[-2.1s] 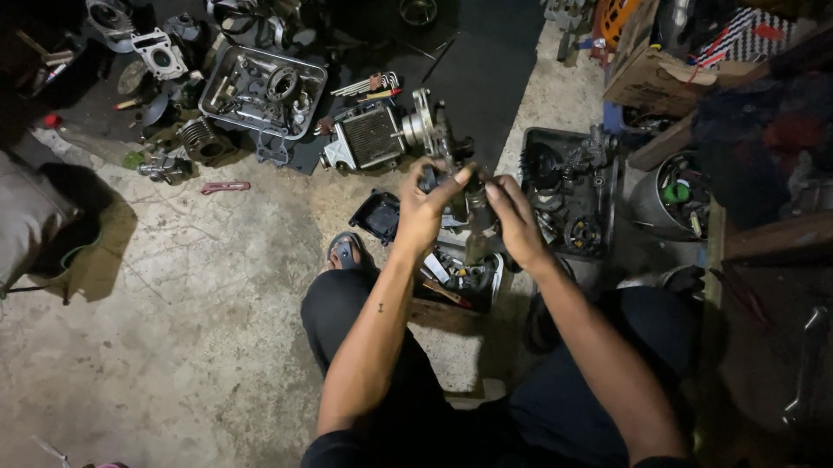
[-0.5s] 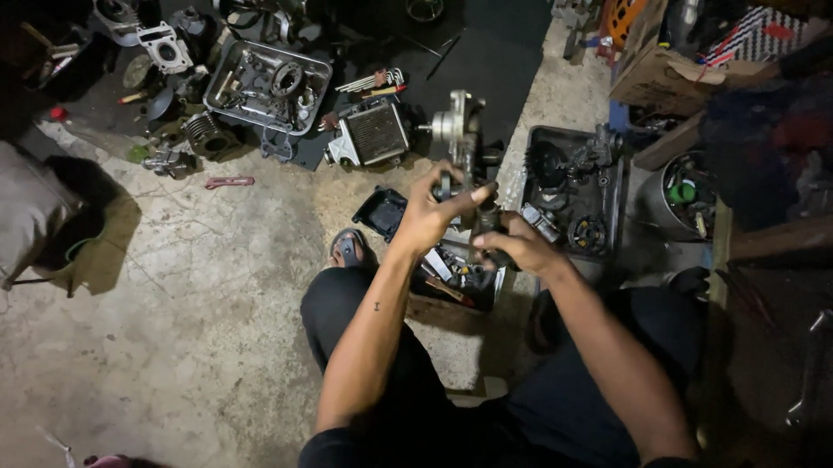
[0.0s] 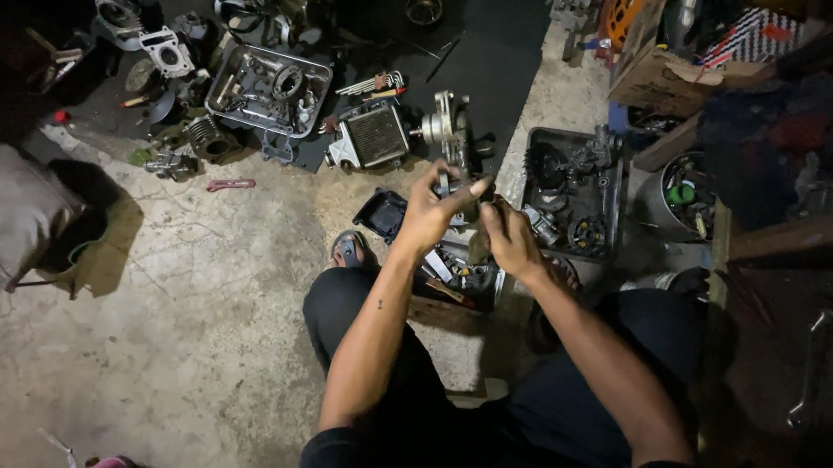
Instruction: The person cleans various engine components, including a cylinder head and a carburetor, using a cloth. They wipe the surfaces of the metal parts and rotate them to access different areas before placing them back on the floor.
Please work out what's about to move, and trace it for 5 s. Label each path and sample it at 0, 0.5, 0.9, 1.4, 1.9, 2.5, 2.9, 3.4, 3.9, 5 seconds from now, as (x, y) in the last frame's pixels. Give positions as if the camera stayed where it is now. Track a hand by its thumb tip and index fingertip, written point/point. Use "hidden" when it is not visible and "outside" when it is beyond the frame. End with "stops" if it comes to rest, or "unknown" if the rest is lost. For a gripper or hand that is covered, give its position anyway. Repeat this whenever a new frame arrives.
metal water pump assembly with hoses: (458, 159) (461, 160) (472, 161) (482, 167) (499, 177) (480, 186) (472, 185) (475, 183) (485, 171) (495, 171)
left hand: (486, 185)/(466, 182) (488, 185)/(467, 181) (488, 198)/(470, 187) (511, 223)/(497, 197) (457, 163)/(437, 152) (439, 155)/(436, 155) (420, 148)/(418, 156) (429, 154)/(428, 153) (503, 218)/(452, 133) (464, 179)/(467, 184)
right hand: (487, 208)/(483, 234) (484, 209)/(486, 208) (504, 193)/(498, 174) (502, 181)/(507, 186) (537, 169)/(531, 175) (554, 166)/(517, 169) (483, 247)/(478, 226) (488, 219)/(490, 214) (502, 192)/(499, 183) (515, 176)/(505, 195)

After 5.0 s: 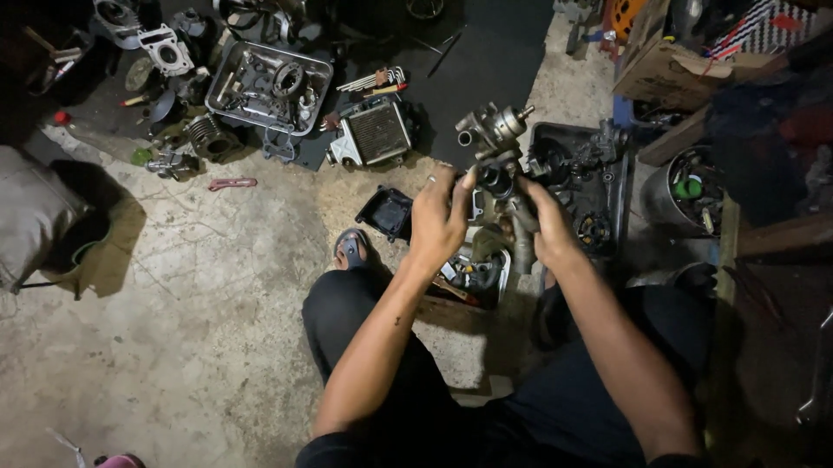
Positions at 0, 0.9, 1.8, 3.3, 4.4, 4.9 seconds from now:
metal water pump assembly with hoses: (498, 169) (488, 188) (491, 191) (496, 188) (500, 185) (501, 181)
left hand: (467, 177)/(470, 182) (432, 167)/(428, 147) (443, 169)/(447, 153) (477, 190)/(465, 156) (463, 176)/(452, 175) (455, 175)/(447, 173)
right hand: (519, 174)/(509, 193) (520, 193)/(522, 205) (520, 187)/(525, 209) (518, 195)/(530, 173) (522, 194)/(540, 168) (523, 197)/(538, 163)

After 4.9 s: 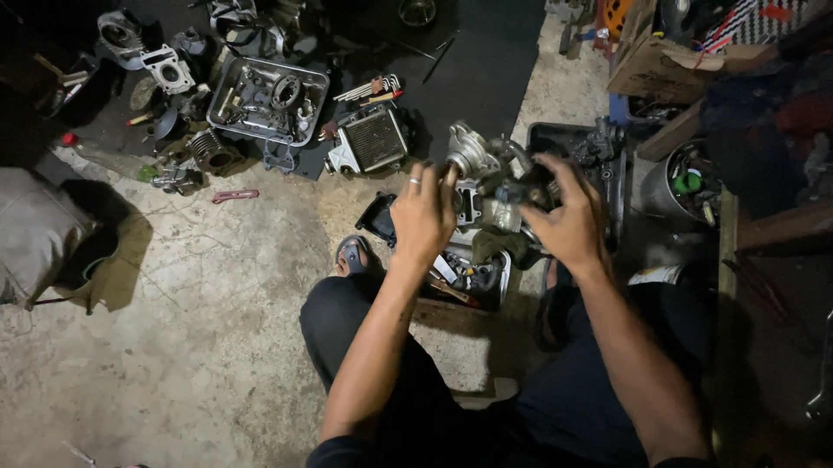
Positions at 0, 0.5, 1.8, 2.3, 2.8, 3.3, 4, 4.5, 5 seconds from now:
metal water pump assembly with hoses: (496, 179) (471, 180) (462, 169) (501, 167) (498, 174) (485, 181) (460, 194) (424, 192) (430, 183)
olive green cloth: (498, 247) (498, 247) (498, 247) (498, 247) (498, 247) (498, 247) (498, 247) (498, 247) (498, 223)
left hand: (450, 175)/(441, 173) (431, 176)/(448, 165) (420, 174)/(432, 149) (417, 160)/(428, 165) (478, 191)/(462, 160) (493, 196)/(465, 162) (469, 190)/(460, 185) (444, 193)/(416, 182) (445, 190)/(427, 185)
right hand: (520, 195)/(532, 160) (516, 209)/(506, 175) (511, 204)/(497, 195) (505, 213)/(521, 176) (542, 213)/(532, 206) (496, 219)/(490, 213) (487, 219)/(476, 217) (494, 284)/(501, 278) (485, 258)/(485, 250)

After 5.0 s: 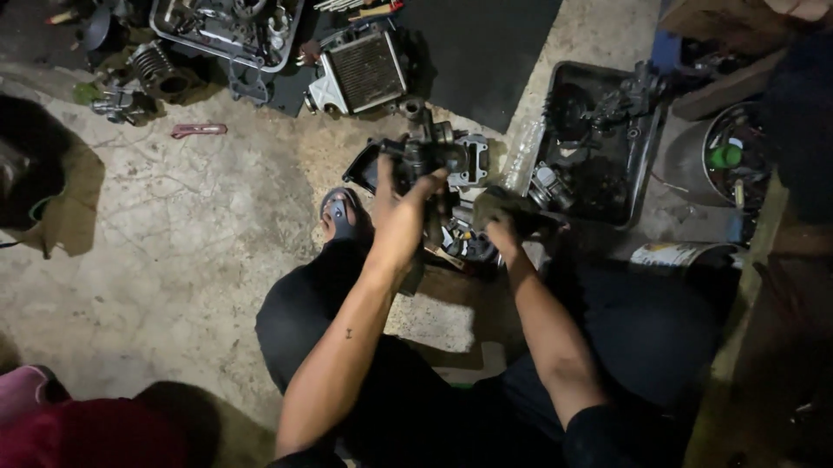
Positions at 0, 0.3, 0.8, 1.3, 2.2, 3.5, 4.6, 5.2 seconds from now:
metal water pump assembly with hoses: (420, 159) (431, 164) (460, 167) (477, 198) (486, 206) (515, 193) (527, 200) (510, 193)
olive green cloth: (502, 208) (505, 202) (544, 232) (492, 344) (517, 379) outside outside outside
left hand: (438, 171)/(417, 160) (448, 183)/(425, 156) (475, 205)/(459, 165) (498, 226)/(484, 186) (499, 245)/(497, 177) (524, 219)/(522, 176) (535, 220)/(533, 201) (521, 221)/(513, 195)
right hand: (485, 221)/(485, 211) (534, 183)/(527, 186) (592, 123)/(590, 99) (493, 158)/(497, 127) (523, 173)/(515, 158) (558, 163)/(571, 155) (563, 170)/(575, 161) (551, 164)/(561, 151)

